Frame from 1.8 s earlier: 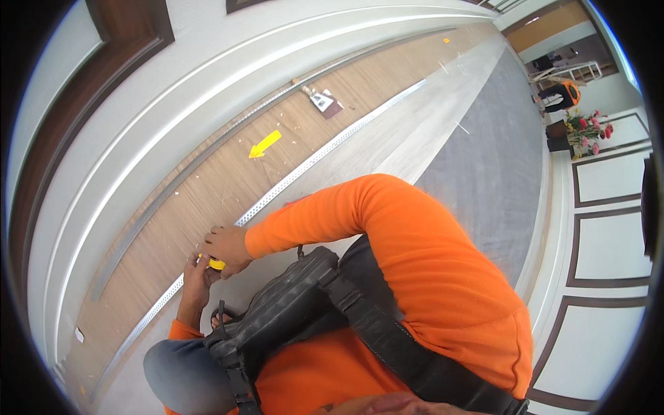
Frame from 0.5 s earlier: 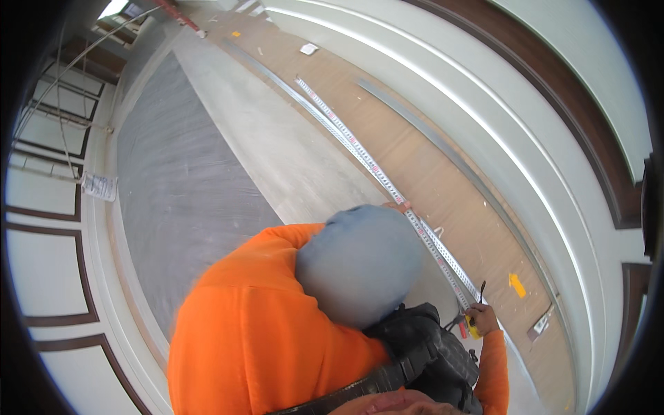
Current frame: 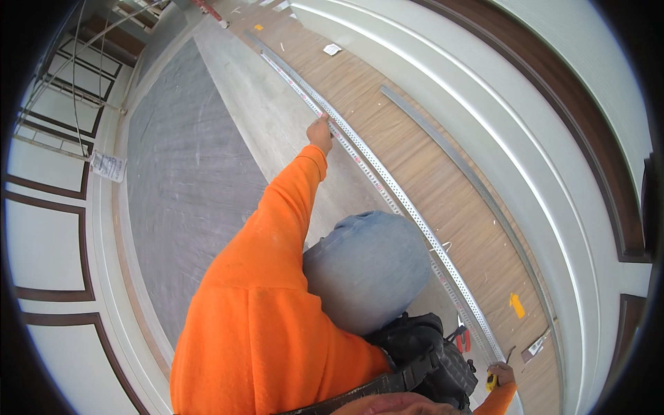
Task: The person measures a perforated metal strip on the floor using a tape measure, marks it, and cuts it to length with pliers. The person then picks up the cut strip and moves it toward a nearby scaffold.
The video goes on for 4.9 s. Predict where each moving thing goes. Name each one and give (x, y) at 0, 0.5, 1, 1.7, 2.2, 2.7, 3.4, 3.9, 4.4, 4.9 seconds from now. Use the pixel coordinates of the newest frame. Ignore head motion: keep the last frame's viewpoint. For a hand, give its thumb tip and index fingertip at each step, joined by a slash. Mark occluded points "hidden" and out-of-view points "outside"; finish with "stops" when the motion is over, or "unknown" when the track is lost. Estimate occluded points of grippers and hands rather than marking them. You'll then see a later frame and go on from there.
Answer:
yellow tape measure: (492, 382) (482, 356) (476, 376) (468, 367) (470, 368) (470, 367) (466, 355) (468, 355) (472, 367) (484, 375)
gray perforated metal strip: (495, 212) (495, 212) (495, 212) (498, 223) (491, 215) (492, 215) (509, 230) (504, 217) stops
left hand: (325, 113)/(332, 119) (361, 150)/(370, 153) (320, 140)/(317, 130) (438, 143)/(436, 137) (494, 196)/(491, 191) (494, 189)/(491, 187) (486, 176)/(484, 172) (438, 183)/(425, 184) (371, 199)/(371, 207) (355, 141)/(362, 145)
right hand: (491, 367)/(491, 366) (483, 339)/(484, 336) (481, 363)/(480, 367) (470, 354)/(470, 353) (470, 355)/(471, 353) (469, 354)/(470, 354) (465, 347)/(467, 342) (467, 347)/(468, 341) (471, 356)/(471, 354) (487, 361)/(487, 358)

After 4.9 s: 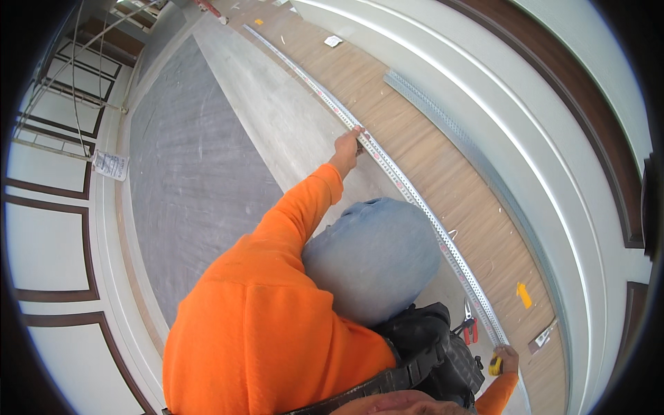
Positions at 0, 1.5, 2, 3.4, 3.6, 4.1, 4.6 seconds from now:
yellow tape measure: (496, 364) (492, 355) (490, 357) (501, 351) (506, 349) (506, 338) (502, 322)
shiny perforated metal strip: (441, 230) (441, 230) (441, 234) (440, 239) (441, 242) (443, 239) (448, 243)
left hand: (357, 126)/(364, 130) (367, 145)/(368, 132) (379, 156)/(385, 152) (385, 166)/(388, 163) (392, 177)/(395, 173) (396, 172)/(396, 168) (402, 183)/(414, 178)
right hand: (497, 351)/(497, 347) (492, 352)/(492, 350) (493, 343)/(494, 341) (502, 337)/(506, 339) (502, 340)/(507, 342) (499, 332)/(510, 330) (498, 322)/(506, 320)

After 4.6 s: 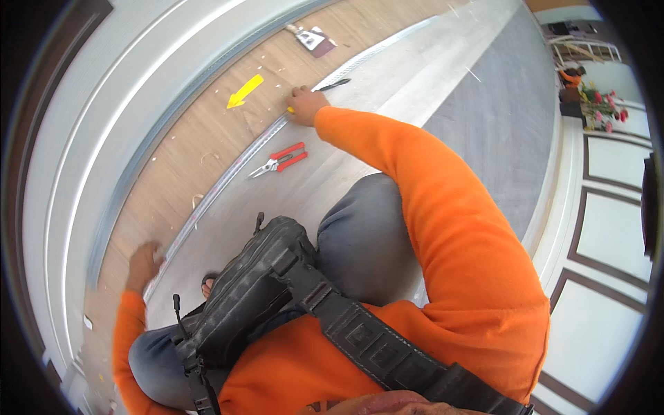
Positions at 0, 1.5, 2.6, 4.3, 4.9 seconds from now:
yellow tape measure: (292, 109) (307, 105) (299, 125) (305, 155) (292, 175)
left hand: (162, 259)/(156, 246) (248, 156)/(246, 151) (252, 155)/(252, 156) (151, 219)/(145, 218) (149, 323)/(150, 316)
right hand: (290, 116)/(290, 104) (303, 106)/(304, 89) (295, 127)/(287, 119) (295, 160)/(295, 159) (301, 173)/(301, 169)

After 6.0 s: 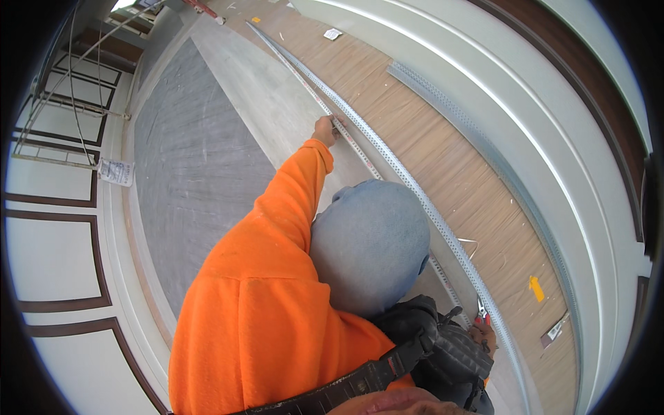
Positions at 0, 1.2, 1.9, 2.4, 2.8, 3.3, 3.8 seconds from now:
yellow tape measure: (476, 332) (476, 333) (476, 334) (474, 335) (484, 322) (492, 313) (492, 308)
shiny perforated metal strip: (452, 242) (452, 242) (452, 242) (452, 244) (455, 251) (456, 247) (462, 251)
left hand: (331, 116)/(336, 115) (333, 118)/(340, 118) (339, 122)/(339, 126) (426, 201)/(431, 197) (426, 194)/(427, 193) (423, 191)/(423, 187) (462, 234)/(462, 226)
right hand: (472, 330)/(472, 327) (471, 331)/(472, 328) (473, 330)/(475, 327) (475, 326)/(476, 323) (485, 317)/(486, 316) (490, 310)/(491, 309) (491, 306)/(493, 306)

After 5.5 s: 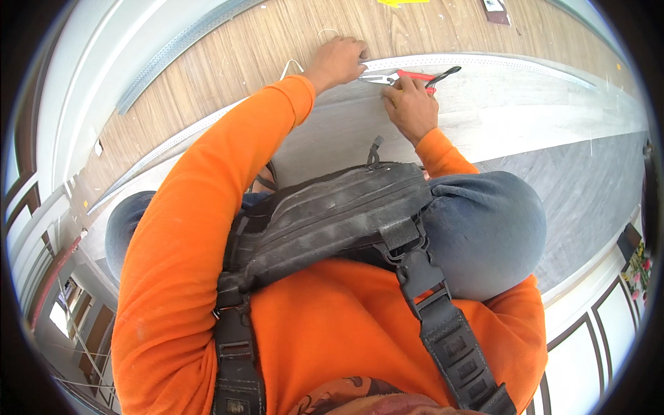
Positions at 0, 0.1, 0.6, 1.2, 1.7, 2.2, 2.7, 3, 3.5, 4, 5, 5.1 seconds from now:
yellow tape measure: (394, 91) (398, 108) (385, 133) (429, 131) (432, 106) (419, 101) (421, 100) (435, 97) (428, 95) (444, 97) (390, 99) (388, 98)
shiny perforated metal strip: (376, 63) (380, 64) (368, 51) (250, 87) stops
left hand: (364, 64)/(361, 56) (369, 66)/(365, 57) (357, 52)/(356, 48) (337, 49)/(341, 33) (187, 183)/(188, 188) (140, 184)/(145, 180) (138, 180)/(140, 179) (161, 174)/(159, 176) (135, 180)/(137, 183) (159, 183)/(164, 180) (149, 169)/(150, 166) (148, 168)/(149, 165)
right hand: (388, 94)/(389, 92) (391, 115)/(392, 114) (380, 135)/(381, 133) (417, 122)/(424, 126) (430, 110)/(430, 107) (434, 104)/(432, 102) (442, 104)/(438, 103) (449, 103)/(447, 98) (448, 99)/(447, 97) (458, 105)/(457, 102) (397, 93)/(400, 89) (394, 93)/(396, 88)

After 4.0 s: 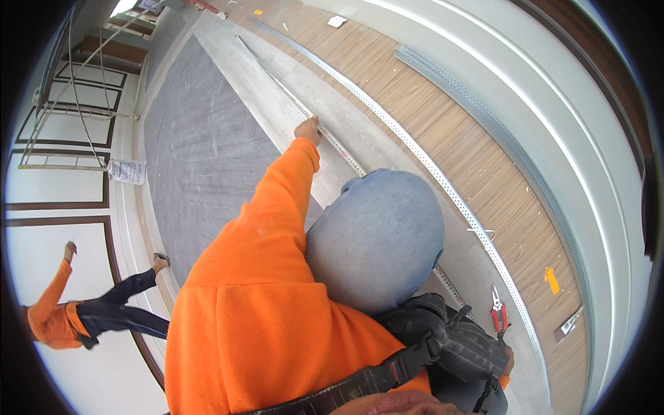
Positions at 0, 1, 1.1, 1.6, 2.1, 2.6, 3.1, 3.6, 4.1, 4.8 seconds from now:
yellow tape measure: (503, 351) (488, 321) (489, 320) (488, 316) (487, 314) (487, 314) (486, 315) (490, 313) (493, 299) (505, 296)
shiny perforated metal strip: (478, 228) (478, 228) (478, 228) (478, 228) (478, 228) (478, 228) (478, 228) (478, 228) (487, 241) (491, 247)
left hand: (314, 114)/(318, 118) (326, 97)/(329, 97) (327, 96)/(330, 96) (333, 97)/(338, 95) (334, 95)/(339, 93) (328, 96)/(333, 94) (335, 100)/(340, 97) (357, 98)/(352, 87) (430, 168)/(437, 166) (430, 165)/(433, 163)
right hand: (490, 349)/(491, 346) (487, 315)/(488, 313) (487, 313)/(489, 311) (487, 310)/(489, 308) (485, 308)/(487, 306) (484, 308)/(487, 305) (484, 309)/(487, 306) (491, 304)/(492, 303) (492, 296)/(492, 295) (502, 289)/(506, 288)

